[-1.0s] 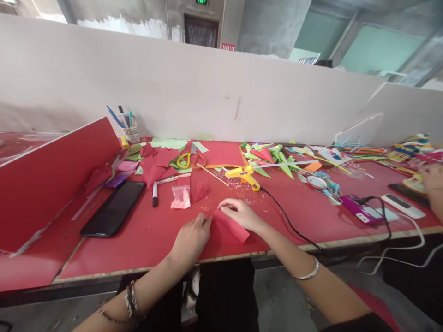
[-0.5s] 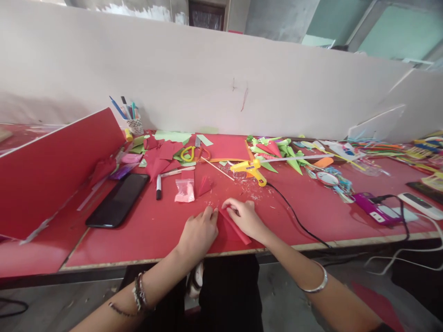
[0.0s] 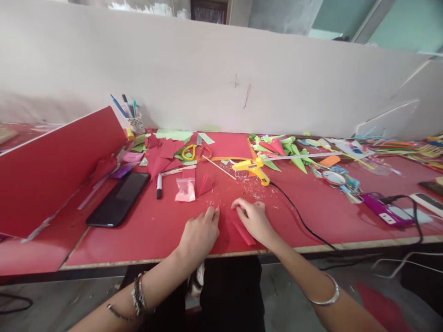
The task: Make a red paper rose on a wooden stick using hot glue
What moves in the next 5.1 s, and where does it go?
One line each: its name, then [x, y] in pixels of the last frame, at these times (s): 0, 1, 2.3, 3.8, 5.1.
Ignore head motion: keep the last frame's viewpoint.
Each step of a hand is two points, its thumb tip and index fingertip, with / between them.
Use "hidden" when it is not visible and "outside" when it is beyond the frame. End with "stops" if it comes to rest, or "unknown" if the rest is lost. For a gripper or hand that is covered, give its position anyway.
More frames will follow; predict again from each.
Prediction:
red origami paper: [235, 228] [240, 222] [216, 220] [211, 224] [207, 219]
left hand: [210, 223]/[216, 210] [217, 236]/[237, 226] [172, 175]/[168, 185] [194, 235]/[201, 231] [187, 220]/[181, 230]
right hand: [237, 208]/[231, 209] [247, 218]/[241, 203] [222, 222]/[224, 199] [227, 234]/[219, 230] [222, 217]/[230, 229]

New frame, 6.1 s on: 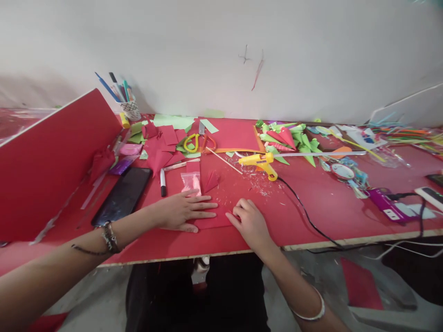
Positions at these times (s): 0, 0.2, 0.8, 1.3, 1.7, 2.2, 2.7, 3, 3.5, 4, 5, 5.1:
left hand: [199, 231]/[219, 217] [197, 232]/[217, 212] [216, 226]/[221, 209] [206, 258]/[224, 226] [188, 264]/[206, 229] [178, 259]/[195, 231] unknown
right hand: [228, 212]/[234, 220] [228, 212]/[234, 220] [229, 212]/[235, 219] [230, 212]/[236, 219] [229, 212]/[236, 219] [212, 239]/[204, 223] [222, 258]/[219, 225] [242, 250]/[239, 221] [233, 228]/[236, 203] [228, 226]/[223, 207] [226, 225]/[232, 220] [225, 221]/[235, 221]

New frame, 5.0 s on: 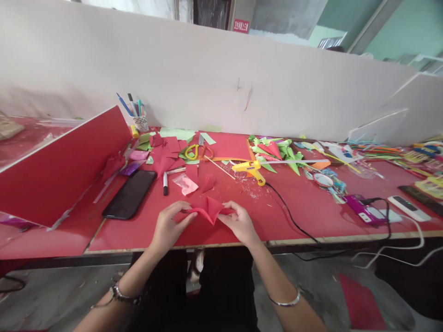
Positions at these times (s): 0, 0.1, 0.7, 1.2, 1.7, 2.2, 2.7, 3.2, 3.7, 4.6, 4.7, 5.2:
red origami paper: [208, 209] [207, 206] [200, 199] [199, 200] [204, 212] [200, 207] [200, 215] [200, 213] [199, 208] [202, 217] [208, 207] [206, 211]
left hand: [194, 213]/[190, 213] [195, 211]/[189, 205] [197, 208]/[196, 217] [196, 211]/[196, 216] [201, 216]/[202, 212] [193, 213]/[201, 212] [202, 223]/[207, 225] [205, 212]/[201, 228] [203, 208]/[201, 225] [205, 226]/[203, 234] [204, 222]/[200, 231] [208, 218]/[204, 236]
right hand: [218, 216]/[224, 214] [217, 212]/[226, 214] [209, 207]/[213, 198] [201, 211]/[198, 213] [202, 221]/[200, 216] [203, 213]/[203, 206] [206, 220]/[205, 217] [207, 213]/[209, 217] [209, 213]/[208, 209] [206, 215]/[213, 228] [211, 207]/[215, 222] [206, 212]/[206, 221]

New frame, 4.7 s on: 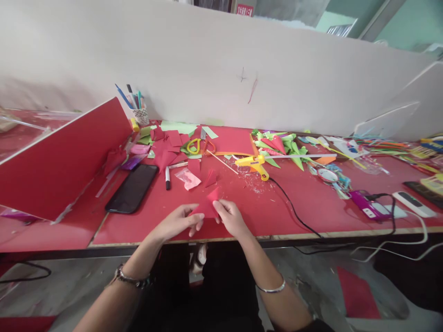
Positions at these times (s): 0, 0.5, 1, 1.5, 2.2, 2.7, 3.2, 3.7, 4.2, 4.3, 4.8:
red origami paper: [211, 201] [209, 205] [212, 209] [206, 201] [206, 206] [209, 201] [211, 204] [210, 203] [206, 195] [204, 194] [209, 199]
left hand: [208, 217]/[204, 225] [212, 213]/[207, 230] [215, 219]/[205, 236] [206, 210]/[198, 223] [205, 206]/[202, 210] [198, 197]/[195, 209] [202, 204]/[196, 219] [203, 215]/[199, 231] [208, 212]/[212, 207] [208, 210]/[212, 207] [205, 209]/[208, 187]
right hand: [215, 201]/[219, 217] [210, 207]/[210, 215] [230, 187]/[230, 203] [214, 201]/[210, 202] [211, 204]/[206, 207] [225, 194]/[220, 195] [212, 203]/[223, 217] [216, 203]/[227, 215] [208, 205]/[206, 192] [211, 201]/[206, 195] [215, 204]/[210, 200]

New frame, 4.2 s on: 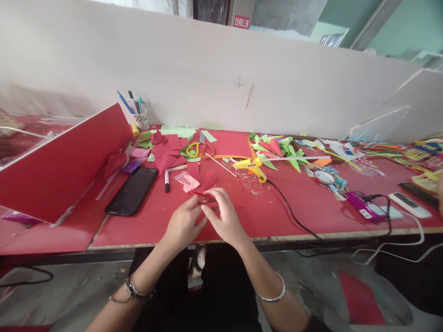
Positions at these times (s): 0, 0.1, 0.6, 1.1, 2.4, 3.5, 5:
red origami paper: [204, 196] [202, 196] [207, 201] [207, 196] [207, 176] [205, 178] [206, 173]
left hand: [206, 214]/[210, 209] [206, 212]/[210, 209] [203, 211]/[206, 189] [201, 204]/[205, 201] [207, 176]/[203, 187] [203, 173]/[205, 186] [206, 175]/[208, 186]
right hand: [205, 206]/[204, 194] [208, 203]/[204, 196] [213, 205]/[207, 202] [215, 193]/[211, 197] [212, 177]/[215, 184] [212, 182]/[208, 181] [211, 181]/[208, 184]

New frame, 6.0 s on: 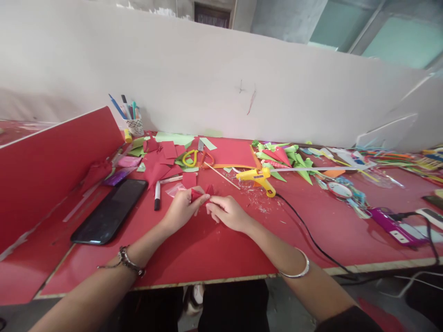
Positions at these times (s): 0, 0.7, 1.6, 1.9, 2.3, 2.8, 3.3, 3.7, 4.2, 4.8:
red origami paper: [204, 195] [212, 200] [209, 200] [205, 205] [204, 208] [209, 205] [212, 193] [220, 184] stops
left hand: [210, 196]/[200, 211] [211, 200]/[209, 207] [211, 201]/[203, 212] [208, 197]/[199, 209] [205, 193]/[197, 211] [209, 197]/[204, 211] [209, 194]/[210, 191] [207, 199]/[207, 186] [208, 206]/[208, 195] [210, 204]/[210, 202]
right hand: [208, 204]/[210, 216] [218, 191]/[221, 204] [208, 205]/[214, 218] [208, 205]/[214, 220] [208, 206]/[215, 218] [212, 200]/[221, 212] [219, 190]/[218, 197] [225, 184]/[230, 176] [226, 185]/[232, 177] [229, 184]/[229, 168]

